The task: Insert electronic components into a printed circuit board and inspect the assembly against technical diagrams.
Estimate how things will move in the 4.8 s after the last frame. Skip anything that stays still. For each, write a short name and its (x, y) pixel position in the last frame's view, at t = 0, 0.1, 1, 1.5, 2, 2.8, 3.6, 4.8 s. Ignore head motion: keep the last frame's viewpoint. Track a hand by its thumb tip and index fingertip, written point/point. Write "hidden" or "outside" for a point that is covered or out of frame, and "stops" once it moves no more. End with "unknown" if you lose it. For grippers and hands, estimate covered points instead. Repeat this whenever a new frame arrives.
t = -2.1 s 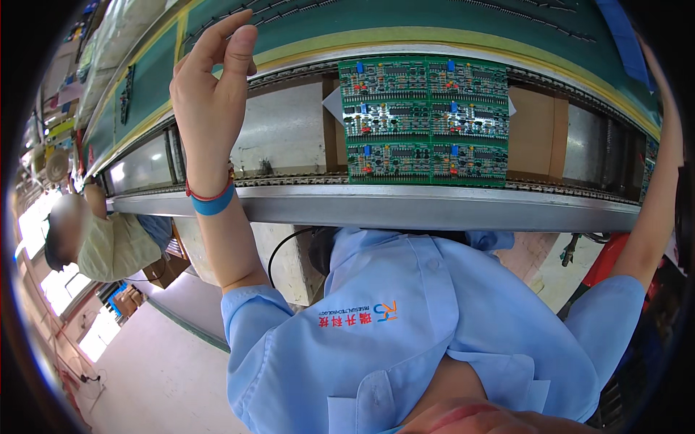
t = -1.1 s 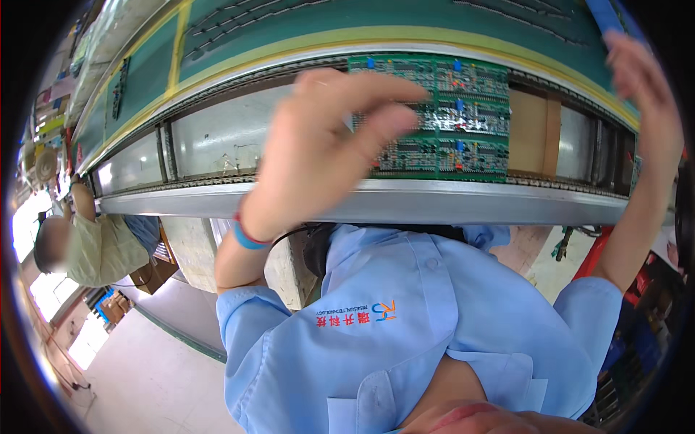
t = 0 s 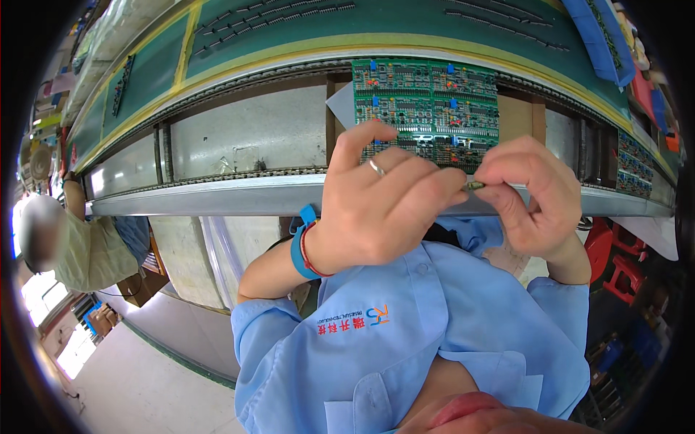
small green circuit board: (118, 98) (118, 98) (118, 98) (118, 98) (127, 93) (118, 88) (407, 51) (503, 106)
small green capacitor: (475, 186) (477, 203) (463, 155) hidden hidden hidden hidden hidden
left hand: (454, 190)/(451, 174) (454, 203)/(454, 190) (448, 224)/(433, 205) (171, 101)/(171, 97) (129, 104)/(101, 117) (126, 102)/(87, 98) (368, 91)/outside (452, 130)/(494, 32)
right hand: (476, 186)/(486, 173) (473, 204)/(485, 192) (472, 158)/(473, 151) (521, 124)/(516, 101) (609, 44)/(605, 34) (618, 61)/(616, 55) (617, 49)/(619, 48) (569, 140)/(574, 131)

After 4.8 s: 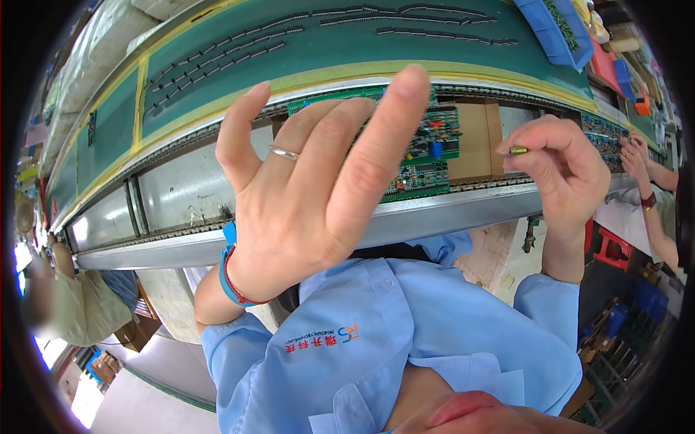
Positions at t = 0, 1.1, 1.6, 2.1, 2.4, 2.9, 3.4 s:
small green circuit board: (428, 135) (386, 142) (377, 138) (377, 139) (378, 133) (378, 136) (308, 143)
left hand: (382, 167)/(393, 68) (378, 189)/(428, 86) (356, 188)/(384, 97) (342, 190)/(361, 112) (340, 184)/(357, 105) (348, 173)/(376, 106) (290, 184)/(236, 102)
right hand: (513, 150)/(517, 138) (463, 139)/(444, 126) (458, 130)/(436, 120) (455, 147)/(438, 126) (444, 145)/(437, 123) (445, 138)/(428, 125) (363, 28)/(342, 15)

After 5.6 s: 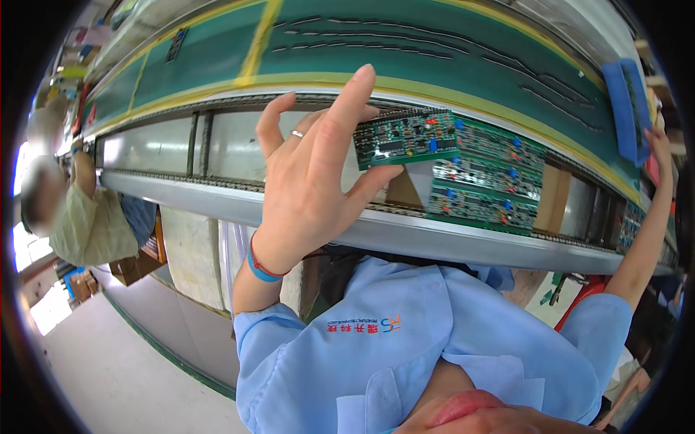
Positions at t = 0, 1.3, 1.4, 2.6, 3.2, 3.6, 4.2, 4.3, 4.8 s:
small green circuit board: (404, 139) (596, 168) (607, 174) (624, 225) stops
small green capacitor: hidden hidden hidden (609, 286) (610, 279) (609, 279) (604, 284) (598, 279) (590, 273)
left hand: (391, 168)/(369, 68) (576, 191)/(642, 122) (589, 194)/(652, 127) (619, 226)/(638, 204) (617, 224)/(633, 207) (618, 225)/(634, 210) (617, 256)/(629, 238) (603, 273)/(611, 256) (585, 276)/(589, 271)
right hand: (647, 128)/(646, 126) (655, 181)/(652, 180) (656, 191)/(653, 189) (608, 288)/(612, 282) (609, 281)/(613, 275) (607, 281)/(611, 275) (602, 285)/(606, 282) (597, 283)/(603, 280) (590, 276)/(596, 273)

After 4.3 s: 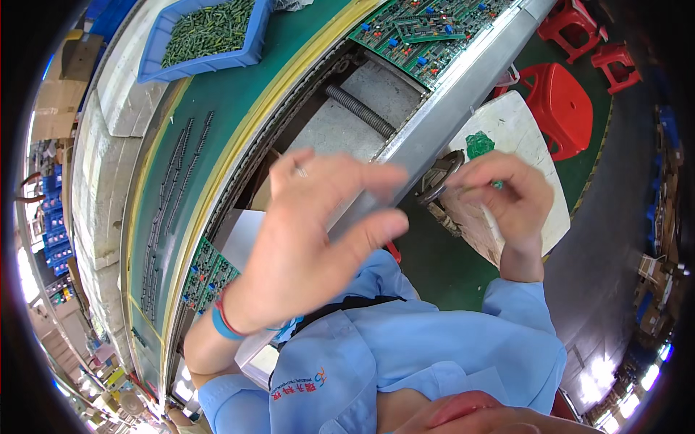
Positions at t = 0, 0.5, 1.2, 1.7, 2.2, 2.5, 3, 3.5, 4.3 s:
small green circuit board: hidden (139, 336) (139, 336) (139, 336) (139, 336) (139, 336) (139, 330) (130, 330) (183, 318)
small green capacitor: (456, 189) (367, 256) (342, 253) (322, 289) (242, 320) (199, 315) (186, 313) (176, 309) (177, 315)
left hand: (395, 224)/(391, 167) (364, 268)/(357, 260) (339, 262)/(334, 253) (301, 312)/(302, 305) (179, 399)/(179, 393) (170, 403)/(168, 400) (145, 326)/(145, 335) (140, 331)/(133, 330) (200, 333)/(167, 317)
right hand: (464, 192)/(468, 178) (373, 258)/(371, 250) (350, 249)/(349, 236) (322, 283)/(312, 283) (246, 314)/(231, 321) (199, 315)/(193, 311) (184, 314)/(180, 309) (180, 308)/(170, 308) (180, 313)/(170, 312)

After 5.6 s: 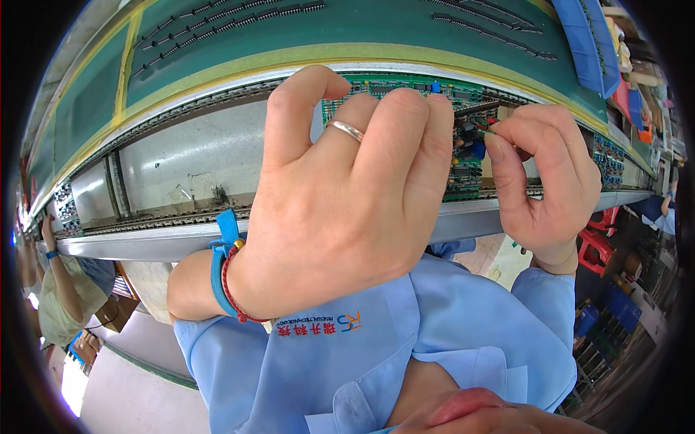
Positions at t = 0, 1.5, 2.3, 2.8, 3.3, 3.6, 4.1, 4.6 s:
small green circuit board: (460, 132) (460, 153) (465, 178) (484, 172) (485, 183) (491, 180) (493, 184) (553, 209)
left hand: (393, 172)/(430, 108) (408, 184)/(442, 117) (416, 204)/(457, 133) (410, 195)/(464, 128) (410, 199)/(465, 135) (411, 196)/(471, 129) (417, 193)/(501, 99) (470, 215)/(555, 102)
right hand: (497, 135)/(506, 127) (507, 173)/(536, 113) (518, 165)/(515, 147) (495, 220)/(586, 117) (504, 199)/(597, 131) (509, 192)/(590, 129) (516, 203)/(560, 113) (544, 216)/(609, 173)

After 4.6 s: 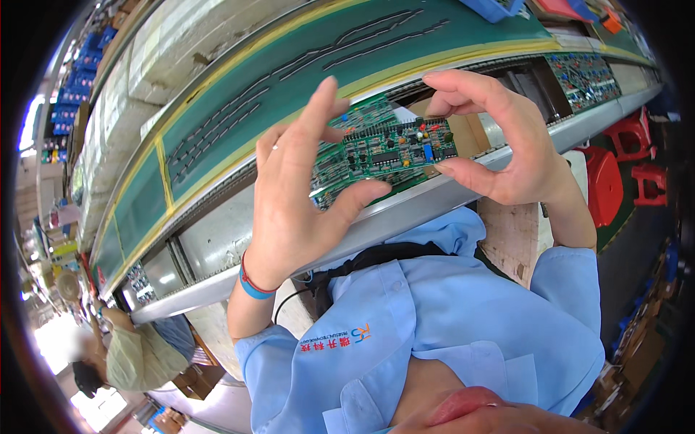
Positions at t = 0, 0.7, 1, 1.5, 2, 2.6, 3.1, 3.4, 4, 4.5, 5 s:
small green circuit board: (400, 148) (614, 86) (606, 76) (603, 78) (599, 76) (607, 71) (607, 71) hidden hidden hidden hidden
six-board green circuit panel: (353, 174) (353, 174) (353, 174) (353, 174) (353, 174) (353, 174) (353, 174) (353, 174) (353, 174) (353, 174) (333, 176)
six-board green circuit panel: (578, 85) (578, 85) (578, 85) (578, 85) (578, 85) (578, 85) (568, 72) (576, 72) (591, 70) (561, 74) (561, 74)
left hand: (374, 192)/(331, 87) (352, 115)/(300, 63) (349, 104)/(300, 57) (342, 104)/(299, 60) (328, 109)/(294, 66) (316, 111)/(281, 71) (312, 123)/(281, 83) (275, 139)/(248, 100) (145, 213)/(121, 202) (176, 171)/(159, 155) (187, 175)/(172, 158)
right hand: (447, 159)/(432, 78) (611, 101)/(628, 94) (606, 89)/(620, 84) (603, 88)/(614, 80) (603, 89)/(612, 81) (602, 91)/(620, 83) (561, 96)/(586, 64) (568, 91)/(593, 64) (585, 83)/(600, 68) (445, 151)/(422, 105) (414, 172)/(384, 128)

